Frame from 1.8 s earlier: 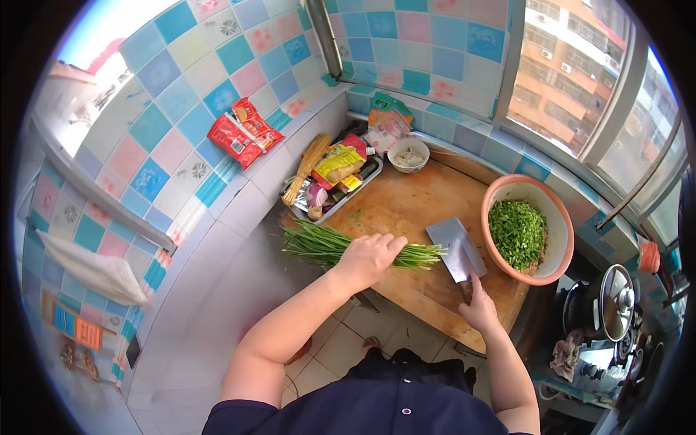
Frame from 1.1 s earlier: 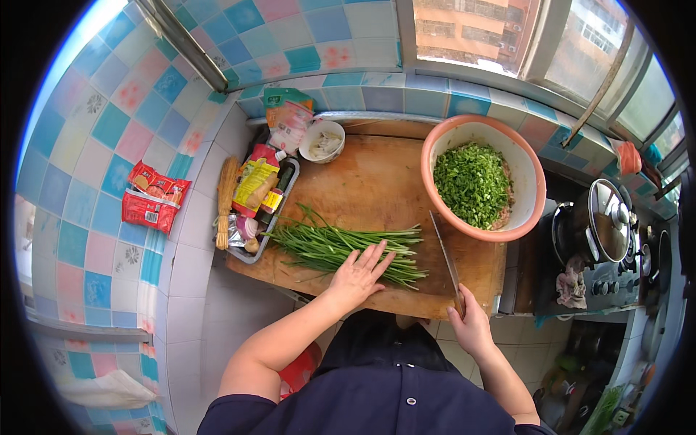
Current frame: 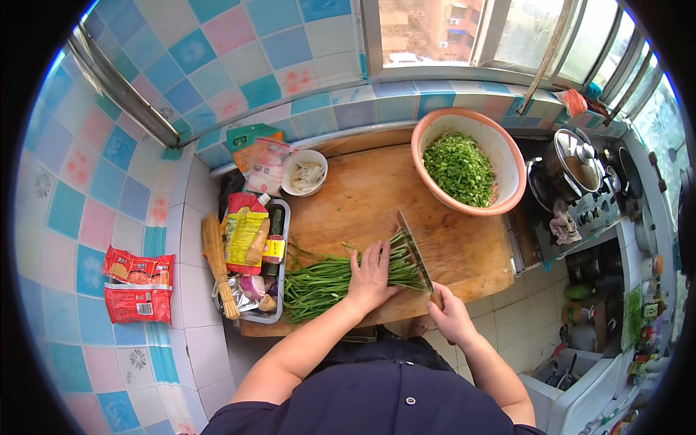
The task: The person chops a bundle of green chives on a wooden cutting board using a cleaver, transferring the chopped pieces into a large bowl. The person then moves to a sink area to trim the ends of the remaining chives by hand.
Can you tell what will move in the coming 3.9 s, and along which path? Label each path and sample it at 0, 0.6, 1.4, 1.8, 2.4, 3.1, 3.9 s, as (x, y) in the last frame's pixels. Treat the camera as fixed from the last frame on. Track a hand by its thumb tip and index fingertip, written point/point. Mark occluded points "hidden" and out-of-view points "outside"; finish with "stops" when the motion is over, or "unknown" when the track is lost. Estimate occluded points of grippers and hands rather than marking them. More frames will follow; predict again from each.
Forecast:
bunch of green chives: (350, 278) (363, 269) (361, 275) (363, 275) (365, 274) (364, 272) (355, 269)
cleaver with wooden handle: (415, 254) (429, 240) (428, 241) (428, 240) (430, 240) (434, 236) (429, 233)
left hand: (400, 287)/(386, 242) (373, 279)/(351, 250) (313, 284)/(312, 281) (320, 283)/(319, 281) (322, 280)/(323, 279) (322, 324)/(321, 306) (403, 273)/(388, 227)
right hand: (427, 304)/(430, 283) (447, 290)/(446, 269) (449, 286)/(446, 267) (449, 285)/(446, 267) (450, 282)/(446, 265) (453, 279)/(451, 264) (448, 277)/(450, 258)

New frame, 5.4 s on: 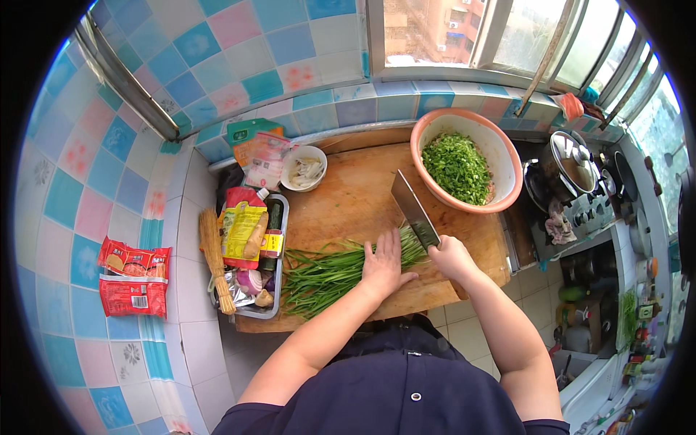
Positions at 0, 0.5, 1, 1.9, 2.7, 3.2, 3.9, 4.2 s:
cleaver with wooden handle: (416, 213) (422, 235) (417, 217) (410, 226) (418, 232) (417, 218) (422, 217) (415, 235)
right hand: (431, 247)/(436, 251) (440, 271)/(446, 273) (432, 254)/(434, 260) (426, 260)/(432, 263) (438, 264)/(444, 272) (436, 252)/(439, 260) (433, 254)/(437, 264) (436, 271)/(440, 275)

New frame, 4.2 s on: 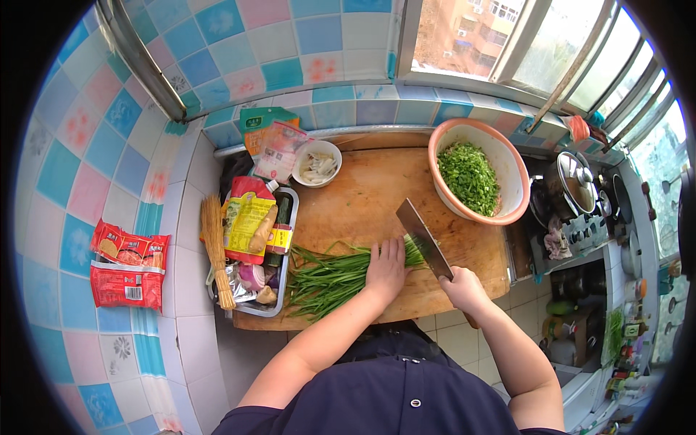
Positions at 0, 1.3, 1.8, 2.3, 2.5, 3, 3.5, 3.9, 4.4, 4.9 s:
cleaver with wooden handle: (425, 240) (437, 227) (423, 245) (406, 233) (414, 232) (418, 230) (418, 246) (412, 230) (427, 232) (421, 246)
left hand: (409, 267)/(399, 237) (407, 268)/(406, 255) (404, 261)/(394, 237) (403, 267)/(399, 246) (401, 266)/(398, 246) (409, 271)/(394, 242) stops
right hand: (443, 278)/(446, 282) (447, 268)/(449, 275) (441, 283)/(444, 287) (425, 265)/(431, 268) (434, 266)/(439, 273) (431, 268)/(435, 274) (439, 279)/(445, 282) (433, 264)/(437, 270) (439, 270)/(441, 276) (440, 280)/(443, 279)

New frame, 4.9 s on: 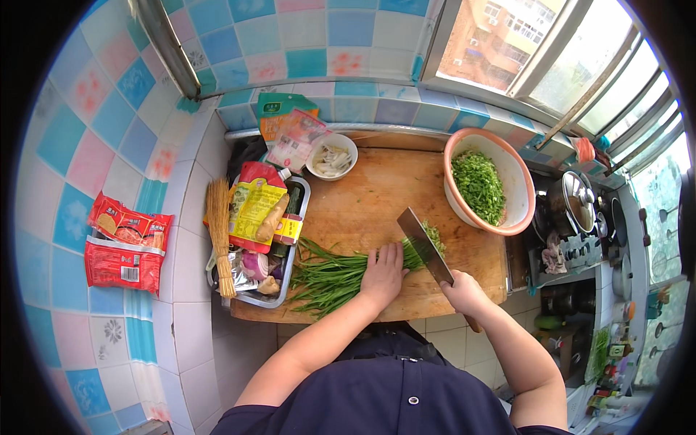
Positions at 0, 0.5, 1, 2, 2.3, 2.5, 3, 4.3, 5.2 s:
cleaver with wooden handle: (426, 248) (421, 238) (434, 234) (425, 253) (428, 239) (438, 233) (419, 247) stops
right hand: (442, 283)/(445, 283) (436, 270)/(440, 277) (445, 273)/(447, 280) (435, 286)/(438, 287) (436, 276)/(439, 284) (451, 275)/(453, 280) (439, 280)/(445, 281) stops

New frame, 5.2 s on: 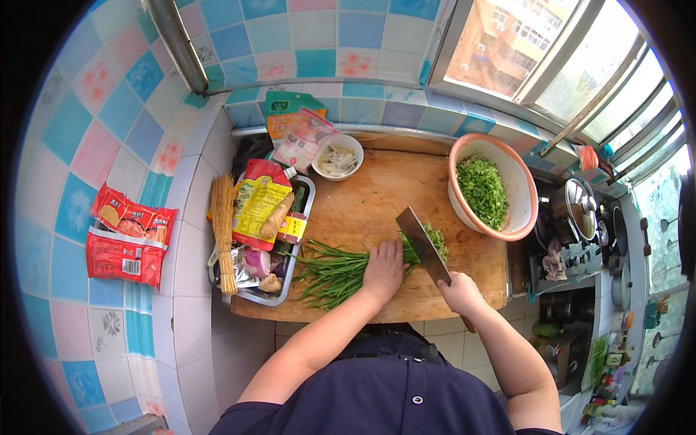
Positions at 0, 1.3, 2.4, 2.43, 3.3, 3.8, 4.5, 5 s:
cleaver with wooden handle: (424, 247) (411, 240) (412, 233) (409, 230) (416, 241) (420, 226) (405, 228) (419, 243)
right hand: (439, 282)/(444, 287) (428, 274)/(433, 277) (425, 270)/(429, 273) (424, 268)/(428, 270) (436, 273)/(440, 275) (435, 266)/(439, 268) (419, 262)/(425, 266) (436, 279)/(441, 281)

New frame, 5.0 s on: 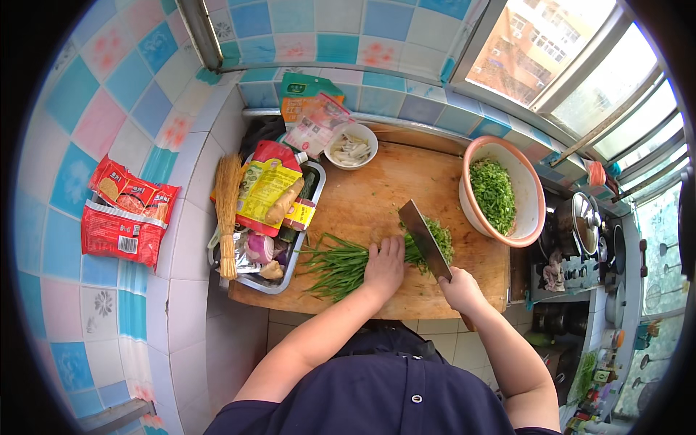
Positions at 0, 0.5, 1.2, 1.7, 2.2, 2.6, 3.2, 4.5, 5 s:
cleaver with wooden handle: (426, 240) (416, 221) (411, 233) (428, 229) (411, 229) (424, 231) (405, 227) (425, 226) (409, 224)
right hand: (441, 279)/(445, 281) (427, 259)/(431, 263) (428, 268)/(435, 271) (442, 270)/(446, 273) (424, 264)/(430, 267) (438, 271)/(443, 275) (421, 263)/(427, 266) (438, 267)/(442, 272) (420, 260)/(426, 264)

